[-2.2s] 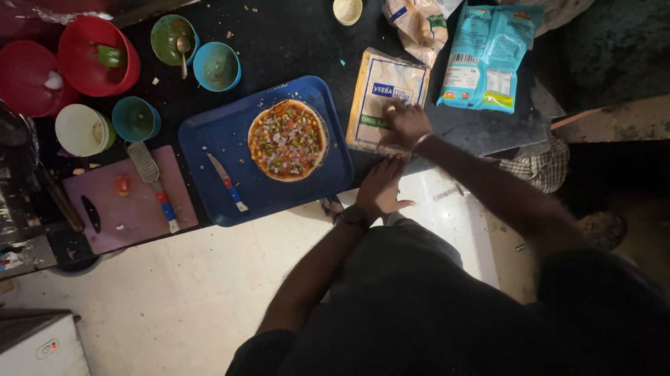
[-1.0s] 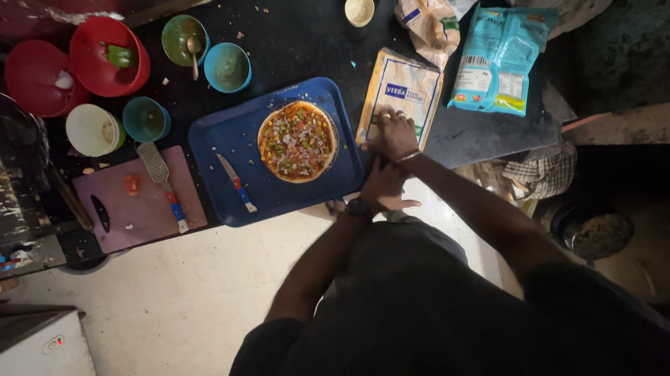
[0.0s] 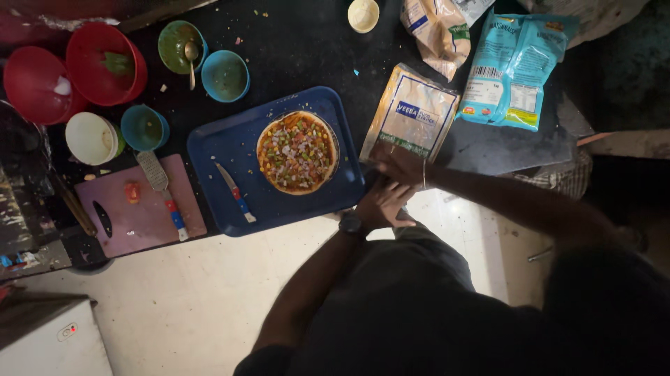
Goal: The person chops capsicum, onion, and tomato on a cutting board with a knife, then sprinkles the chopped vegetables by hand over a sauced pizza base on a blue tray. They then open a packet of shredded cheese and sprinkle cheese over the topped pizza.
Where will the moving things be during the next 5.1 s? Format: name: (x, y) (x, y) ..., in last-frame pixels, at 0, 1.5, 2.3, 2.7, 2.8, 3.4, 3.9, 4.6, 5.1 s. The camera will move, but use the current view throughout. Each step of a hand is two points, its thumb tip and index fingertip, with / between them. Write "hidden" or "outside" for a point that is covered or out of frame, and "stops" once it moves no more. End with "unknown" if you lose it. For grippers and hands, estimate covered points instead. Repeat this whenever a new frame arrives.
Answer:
Veeba cheese and jalapeno sauce pouch: (410, 118) (403, 138) (403, 141) (402, 142) (402, 143) (400, 140) (395, 138) (396, 153) (396, 156)
left hand: (414, 226)/(416, 185) (398, 206)/(409, 194) (403, 209)/(408, 198) (401, 207)/(411, 198) (400, 205)/(410, 198) (396, 203)/(407, 197) (405, 201)/(398, 196) (389, 215)/(393, 209) (390, 216)/(385, 213)
right hand: (378, 170)/(374, 163) (381, 171)/(363, 159) (362, 176)/(362, 176) (355, 137)/(354, 138) (355, 125)/(356, 126) (389, 139)/(390, 142) (385, 161)/(387, 163) (388, 165)/(389, 165) (392, 163)/(398, 165)

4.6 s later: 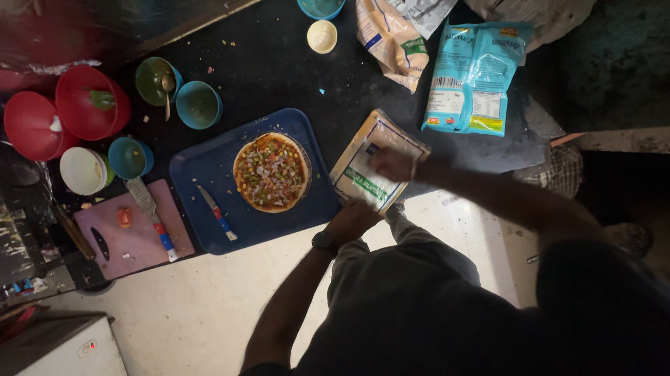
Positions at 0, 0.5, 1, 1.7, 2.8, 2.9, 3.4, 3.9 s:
Veeba cheese and jalapeno sauce pouch: (379, 163) (379, 166) (380, 165) (379, 159) (364, 166) (357, 164) (394, 145) (399, 132)
left hand: (376, 224)/(380, 218) (378, 225)/(373, 222) (376, 226)/(377, 221) (387, 219)/(387, 216) (389, 180)/(363, 148) (378, 183)/(347, 151) (286, 254)/(272, 240) (261, 253)/(252, 243)
right hand: (370, 175)/(372, 175) (374, 174)/(381, 174) (373, 186)/(370, 183) (385, 150)/(414, 118) (345, 163)/(342, 146) (337, 160)/(332, 146) (352, 132)/(354, 110) (347, 114)/(353, 100)

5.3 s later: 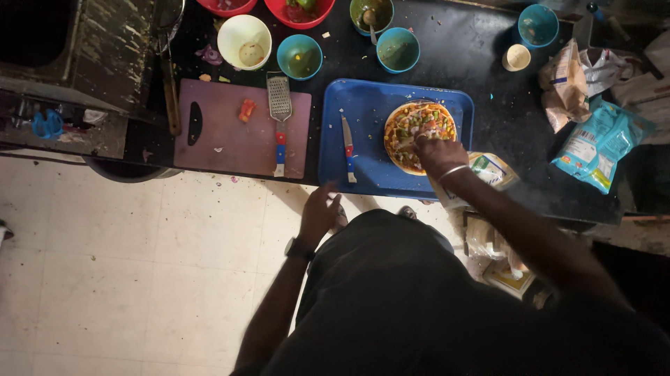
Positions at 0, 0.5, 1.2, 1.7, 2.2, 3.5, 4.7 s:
Veeba cheese and jalapeno sauce pouch: (468, 174) (498, 202) (501, 148) (501, 184) (497, 160) (483, 184) (484, 169)
left hand: (340, 196)/(337, 182) (367, 180)/(366, 159) (367, 184)/(364, 161) (367, 183)/(364, 161) (366, 182)/(362, 165) stops
right hand: (415, 149)/(421, 147) (443, 162)/(454, 160) (450, 110)/(456, 108) (448, 153)/(442, 145) (443, 126)/(448, 123) (453, 146)/(469, 138) (434, 136)/(438, 133)

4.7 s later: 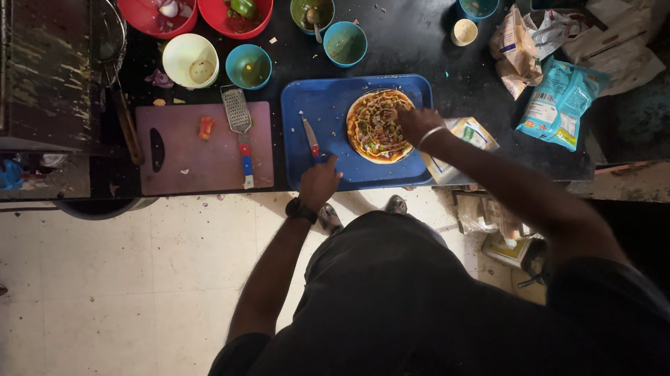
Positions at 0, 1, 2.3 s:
Veeba cheese and jalapeno sauce pouch: (454, 147) (443, 156) (558, 140)
left hand: (341, 174)/(334, 160) (431, 181)/(422, 153) (543, 182)/(543, 144)
right hand: (401, 123)/(405, 119) (435, 143)/(444, 128) (566, 116)/(576, 119)

